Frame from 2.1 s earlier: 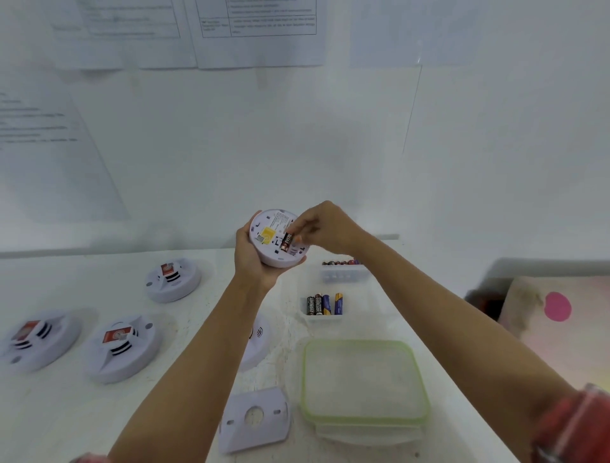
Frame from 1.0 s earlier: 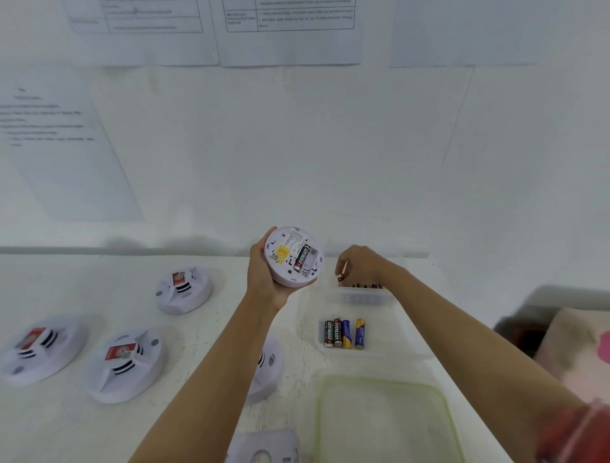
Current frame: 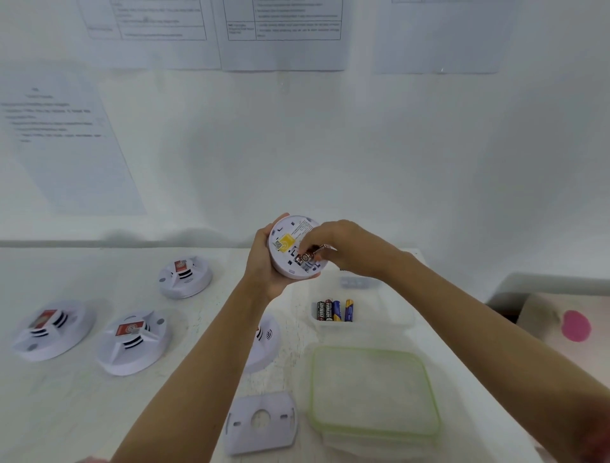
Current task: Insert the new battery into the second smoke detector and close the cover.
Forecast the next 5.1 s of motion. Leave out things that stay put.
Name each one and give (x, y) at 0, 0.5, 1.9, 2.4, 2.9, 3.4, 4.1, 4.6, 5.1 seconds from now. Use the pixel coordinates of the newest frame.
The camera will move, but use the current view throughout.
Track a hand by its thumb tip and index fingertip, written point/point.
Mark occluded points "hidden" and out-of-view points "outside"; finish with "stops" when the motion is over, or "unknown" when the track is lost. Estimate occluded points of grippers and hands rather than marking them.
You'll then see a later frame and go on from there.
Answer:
white round smoke detector: (297, 247) (297, 250) (296, 244) (293, 243) (292, 244) (292, 247) (293, 241) (295, 246) (277, 253)
black AA battery: (302, 254) (303, 254) (303, 248) (301, 245) (301, 246) (302, 249) (302, 244) (303, 251) (286, 257)
black AA battery: (312, 254) (310, 259) (312, 254) (317, 228) (314, 241) (309, 253) (310, 248) (311, 256) (292, 262)
left hand: (281, 223)/(303, 219) (283, 224)/(309, 228) (278, 220)/(304, 221) (277, 218)/(303, 220) (275, 220)/(300, 221) (274, 223)/(302, 226) (274, 219)/(297, 218) (277, 225)/(299, 223) (260, 230)/(279, 232)
right hand: (317, 253)/(300, 252) (316, 263)/(302, 262) (322, 247)/(306, 248) (317, 227)/(311, 223) (313, 235)/(316, 227) (309, 246)/(316, 237) (310, 249)/(312, 228) (306, 246)/(312, 235) (309, 259)/(309, 249)

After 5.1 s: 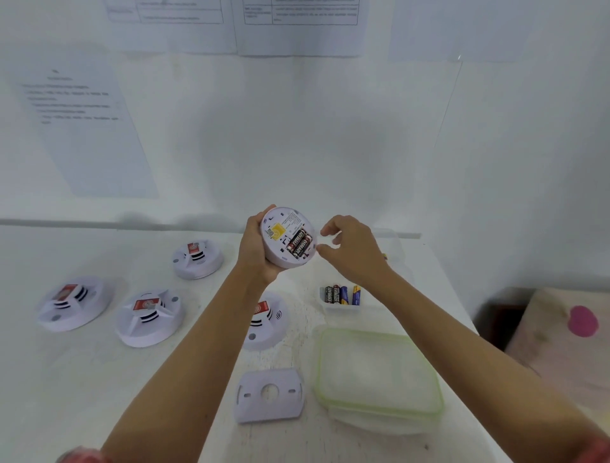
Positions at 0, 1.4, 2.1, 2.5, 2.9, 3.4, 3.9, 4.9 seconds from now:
white round smoke detector: (288, 237) (204, 268) (201, 275) (205, 270) (194, 267) (204, 266) (212, 262) (232, 244)
white cover plate with centre hole: (270, 394) (200, 271) (207, 274) (200, 269) (193, 264) (202, 265) (209, 262) hidden
left hand: (272, 214)/(291, 216) (186, 237)/(210, 235) (185, 238)/(199, 239) (188, 250)/(201, 232) (174, 252)/(193, 230) (172, 233)/(195, 230) (187, 236)/(210, 226) (210, 219)/(230, 227)
right hand: (319, 244)/(319, 234) (177, 288)/(191, 247) (180, 295)/(212, 256) (196, 303)/(203, 253) (200, 297)/(218, 247) (200, 294)/(223, 248) (193, 278)/(221, 250) (228, 244)/(245, 207)

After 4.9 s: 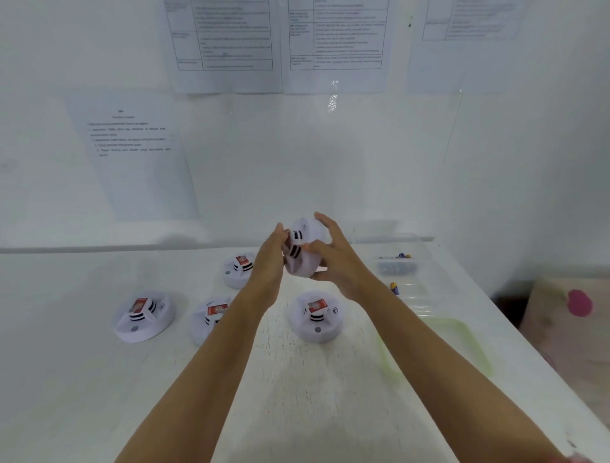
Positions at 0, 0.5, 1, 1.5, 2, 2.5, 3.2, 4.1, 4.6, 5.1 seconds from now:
white round smoke detector: (305, 246) (317, 252) (317, 259) (310, 262) (309, 262) (309, 261) (310, 253) (315, 262) stops
left hand: (285, 227)/(304, 232) (300, 253)/(308, 248) (297, 252)/(292, 231) (293, 256)/(290, 237) (292, 256)/(289, 238) (292, 256)/(288, 238) (293, 247)/(289, 239) (297, 262)/(302, 266) (296, 259)/(292, 255) (237, 250)/(231, 243)
right hand: (304, 245)/(311, 215) (327, 253)/(321, 230) (319, 276)/(328, 234) (311, 278)/(324, 239) (309, 276)/(323, 239) (309, 276)/(322, 239) (330, 253)/(324, 234) (332, 258)/(331, 253) (327, 263)/(330, 253) (283, 251)/(283, 237)

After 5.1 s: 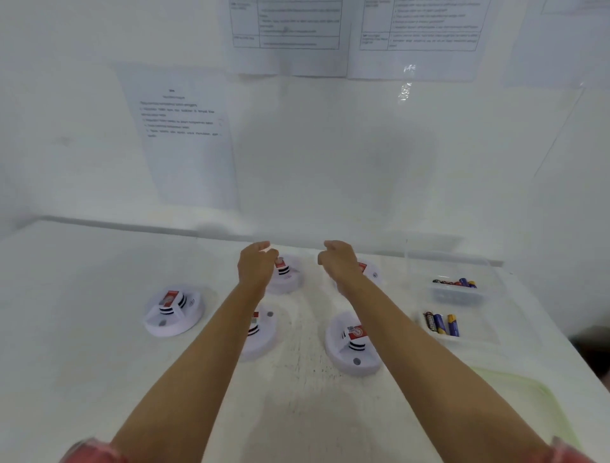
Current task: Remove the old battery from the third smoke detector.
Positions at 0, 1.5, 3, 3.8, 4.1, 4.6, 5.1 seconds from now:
white round smoke detector: (282, 273) (297, 234) (427, 255) (424, 258) (416, 264) (413, 261) (388, 265)
white cover plate with centre hole: hidden hidden (431, 253) (429, 256) (423, 262) (423, 255) (414, 363)
left hand: (273, 252)/(268, 243) (297, 223)/(294, 228) (416, 225)/(440, 235) (411, 228)/(430, 223) (401, 237)/(425, 238) (397, 232)/(424, 242) (370, 238)/(401, 240)
right hand: (324, 260)/(325, 243) (313, 229)/(320, 214) (426, 261)/(433, 232) (419, 268)/(431, 241) (413, 275)/(430, 262) (418, 270)/(424, 245) (425, 381)/(393, 337)

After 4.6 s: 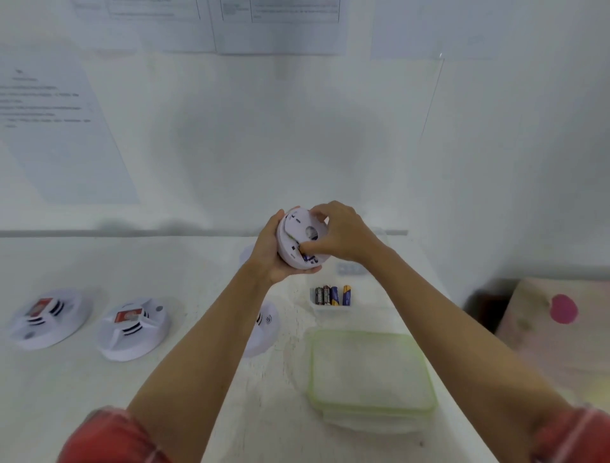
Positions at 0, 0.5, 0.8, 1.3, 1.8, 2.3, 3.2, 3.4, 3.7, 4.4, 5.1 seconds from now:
white round smoke detector: (302, 239) (277, 246) (263, 250) (259, 261) (286, 251) (294, 242) stops
white cover plate with centre hole: (310, 232) (283, 338) (256, 395) stops
blue and yellow AA battery: hidden (285, 252) (269, 257) (262, 269) (292, 256) (301, 246) (299, 246) (302, 243) (305, 243) (360, 285) (350, 296)
blue and yellow AA battery: hidden (289, 259) (276, 263) (272, 275) (300, 264) (310, 253) (306, 252) stops
left hand: (284, 212)/(312, 220) (257, 220)/(288, 220) (242, 226)/(273, 231) (240, 234)/(270, 240) (265, 224)/(290, 221) (277, 219)/(301, 219) (277, 221)/(293, 217) (280, 218)/(298, 218) (280, 214)/(303, 219) (276, 216)/(298, 215) (276, 219)/(298, 219)
right hand: (299, 248)/(310, 222) (282, 355)/(263, 316) (260, 417)/(260, 382) (248, 413)/(239, 366) (289, 256)/(306, 250) (287, 255)/(312, 241) (293, 252)/(312, 247) (295, 251)/(310, 253) (307, 242)/(300, 239) (357, 294)/(359, 283) (351, 301)/(348, 284)

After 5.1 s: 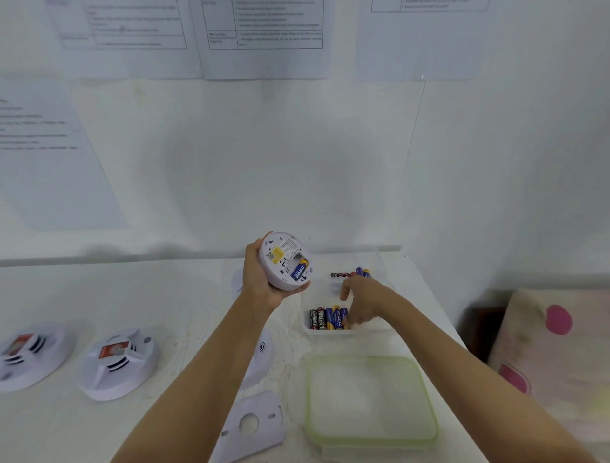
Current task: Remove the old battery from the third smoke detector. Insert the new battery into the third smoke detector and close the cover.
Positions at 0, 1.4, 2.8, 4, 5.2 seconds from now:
white round smoke detector: (285, 261) (293, 265) (293, 254) (286, 250) (280, 244)
blue and yellow AA battery: (300, 269) (308, 276) (341, 260) (353, 317) (353, 317)
black AA battery: hidden hidden hidden (335, 275) (322, 224)
left hand: (267, 241)/(289, 239) (279, 239)/(296, 241) (280, 229)/(296, 232) (267, 232)/(277, 222) (255, 228)/(271, 215)
right hand: (346, 321)/(343, 304) (302, 286)/(320, 286) (340, 259)/(347, 250) (341, 274)/(338, 271) (321, 222)/(322, 211)

